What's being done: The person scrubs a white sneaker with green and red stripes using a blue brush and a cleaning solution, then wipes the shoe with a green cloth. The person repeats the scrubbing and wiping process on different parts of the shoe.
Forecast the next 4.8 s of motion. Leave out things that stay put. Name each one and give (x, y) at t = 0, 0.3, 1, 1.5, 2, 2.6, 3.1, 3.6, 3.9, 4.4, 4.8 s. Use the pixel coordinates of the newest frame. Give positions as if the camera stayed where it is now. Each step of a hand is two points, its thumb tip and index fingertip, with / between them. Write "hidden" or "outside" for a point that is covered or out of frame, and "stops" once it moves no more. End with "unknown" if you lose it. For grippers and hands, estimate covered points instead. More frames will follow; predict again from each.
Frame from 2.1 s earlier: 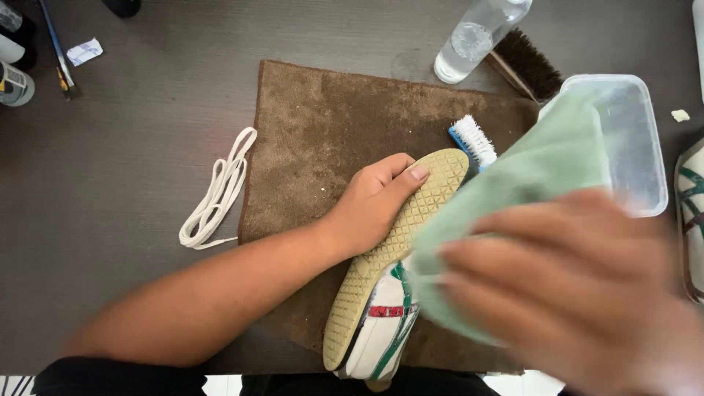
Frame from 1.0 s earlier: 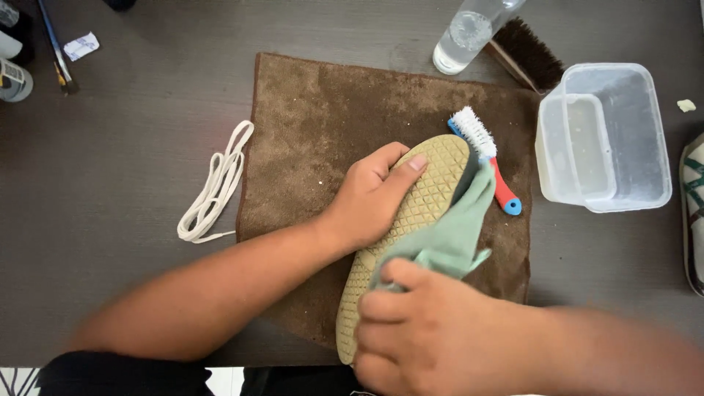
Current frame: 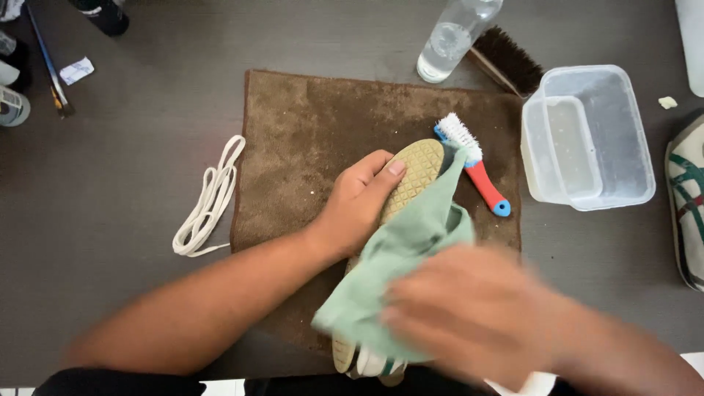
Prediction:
white sneaker with green and red stripes: (401, 200) (374, 246) (379, 275) (388, 266) (364, 266) (368, 253) (365, 271) (268, 172) (242, 165) (292, 209) (371, 281)
green cloth: (401, 253) (434, 249) (467, 187) (451, 117) (365, 113) (376, 125) (376, 125) (382, 139) (381, 117) (389, 86) (389, 86)
blue and red scrub brush: (473, 165) (473, 165) (473, 165) hidden hidden (472, 148) (476, 159) (406, 172) (462, 28) (423, 38) (502, 180)
left hand: (399, 162)/(403, 183) (399, 161)/(404, 184) (395, 160)/(402, 179) (386, 154)/(401, 172) (367, 161)/(389, 176) (386, 146)/(410, 173) (384, 163)/(417, 154) (267, 48)/(339, 42) (210, 26)/(307, 24) (296, 83)/(358, 125) (408, 170)/(419, 189)
right hand: (424, 338)/(406, 315) (472, 295)/(504, 292) (405, 294)/(402, 267) (477, 151)/(440, 142) (406, 148)/(389, 122) (465, 184)/(484, 150) (474, 181)/(482, 159) (403, 199)/(411, 169) (425, 76)/(422, 84) (438, 59)/(428, 54) (510, 162)/(500, 174)

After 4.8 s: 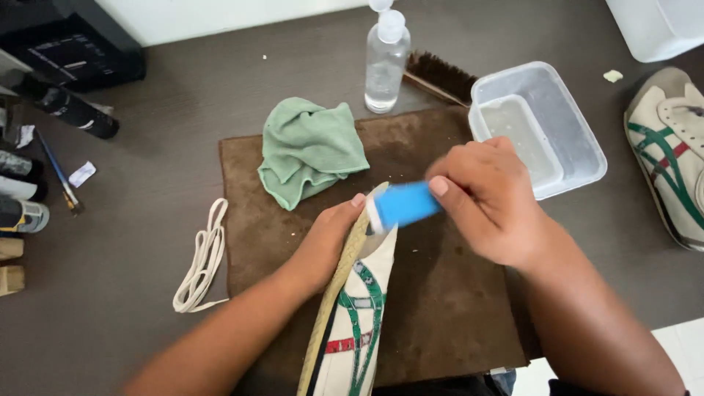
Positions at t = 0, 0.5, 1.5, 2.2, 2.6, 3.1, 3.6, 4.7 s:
white sneaker with green and red stripes: (354, 308) (352, 315) (350, 300) (345, 301) (351, 314) (348, 292) (346, 317) (343, 318)
blue and red scrub brush: (427, 198) (378, 251) (364, 237) (346, 240) (333, 278) (366, 197) (330, 271) (340, 274)
left hand: (364, 201)/(384, 213) (363, 212)/(374, 211) (349, 199)/(371, 200) (331, 194)/(358, 197) (332, 193)/(363, 189) (334, 191)/(364, 190) (338, 194)/(362, 200) (339, 195)/(360, 199)
right hand: (430, 181)/(428, 191) (378, 206)/(398, 207) (355, 183)/(387, 205) (349, 190)/(366, 205) (334, 224)/(359, 229) (360, 163)/(392, 183) (318, 221)/(355, 219) (348, 207)/(379, 228)

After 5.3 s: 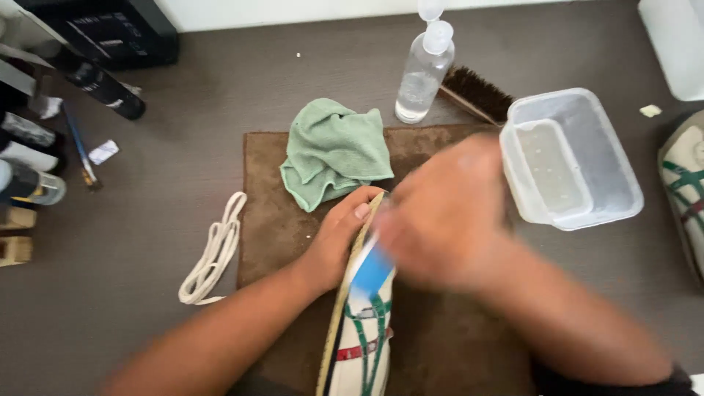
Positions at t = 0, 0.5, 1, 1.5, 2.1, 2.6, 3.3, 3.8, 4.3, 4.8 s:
white sneaker with green and red stripes: (361, 317) (367, 313) (369, 311) (365, 337) (366, 308) (376, 301) (384, 285) stops
blue and red scrub brush: (377, 259) (388, 255) (404, 225) (369, 295) (508, 197) (639, 127) (552, 148) (545, 155) stops
left hand: (368, 204)/(390, 212) (369, 211)/(396, 212) (374, 210)/(403, 210) (382, 212)/(393, 219) (373, 209)/(397, 218) (377, 207)/(399, 215) stops
right hand: (384, 192)/(425, 224) (391, 206)/(415, 231) (409, 163)/(442, 193) (378, 233)/(400, 246) (548, 175)/(518, 175) (627, 138)/(624, 103) (582, 159)/(553, 171) (567, 174)/(546, 173) (568, 176)/(554, 184) (582, 181)/(559, 189)

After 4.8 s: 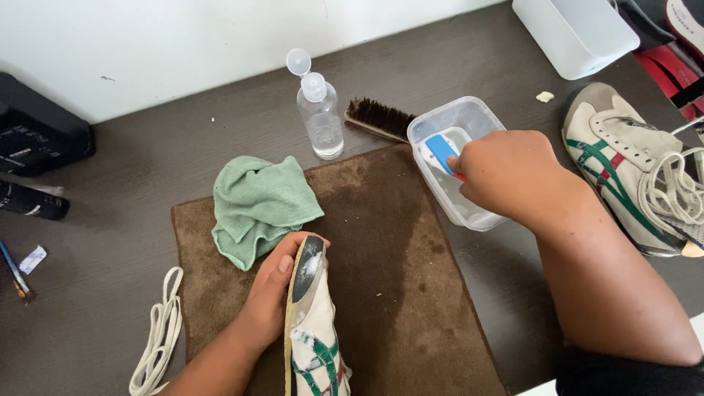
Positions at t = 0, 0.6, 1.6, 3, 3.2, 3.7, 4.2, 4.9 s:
blue and red scrub brush: (451, 162) (458, 156) (490, 124) (485, 130) (484, 132) (482, 124) (483, 124) (460, 149)
right hand: (488, 177)/(474, 188) (498, 174)/(462, 164) (497, 153)/(512, 127) (488, 152)/(513, 135) (488, 152)/(510, 136) (488, 149)/(495, 94) (483, 153)/(480, 52) (468, 177)/(454, 131)

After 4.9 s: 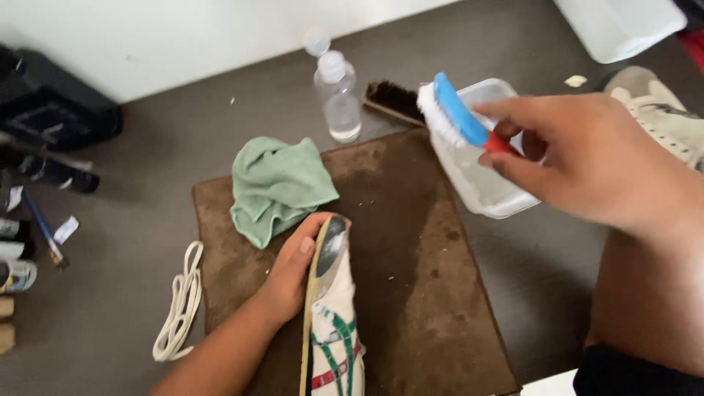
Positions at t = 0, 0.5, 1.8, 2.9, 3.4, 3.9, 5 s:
white sneaker with green and red stripes: (333, 319) (334, 336) (332, 333) (328, 331) (324, 353) (329, 333) (327, 332)
blue and red scrub brush: (481, 133) (348, 256) (356, 245) (358, 245) (321, 314) (344, 274) (355, 246)
left hand: (310, 237)/(349, 230) (319, 247)/(359, 233) (323, 249)/(358, 236) (320, 264)/(353, 241) (320, 258)/(351, 239) (316, 260)/(350, 238) (314, 275)/(356, 240)
right hand: (488, 163)/(475, 115) (357, 263)/(343, 238) (343, 204)/(371, 219) (337, 208)/(366, 220) (317, 247)/(341, 257) (337, 223)/(362, 238) (343, 200)/(377, 220)

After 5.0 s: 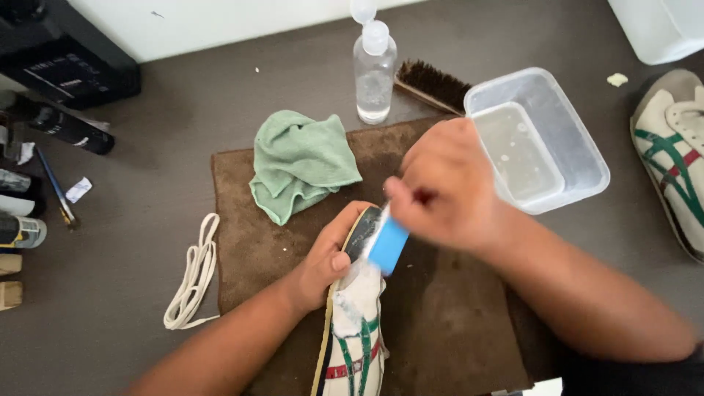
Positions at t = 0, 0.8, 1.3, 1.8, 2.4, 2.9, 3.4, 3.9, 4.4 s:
blue and red scrub brush: (395, 231) (383, 244) (392, 234) (403, 223) (390, 248) (383, 254) (378, 274) (376, 244) (373, 274)
left hand: (349, 258)/(385, 225) (339, 252)/(385, 223) (335, 251)/(390, 226) (340, 252)/(395, 224) (339, 252)/(389, 224) (344, 251)/(397, 231) (339, 250)/(386, 236) (326, 254)/(380, 225) (336, 248)/(384, 233)
right hand: (387, 181)/(419, 206) (378, 188)/(404, 207) (392, 231)/(417, 206) (411, 202)/(427, 207) (418, 197)/(438, 203) (391, 238)/(400, 242) (373, 249)/(389, 248) (390, 200)/(406, 207) (369, 242)/(391, 247)

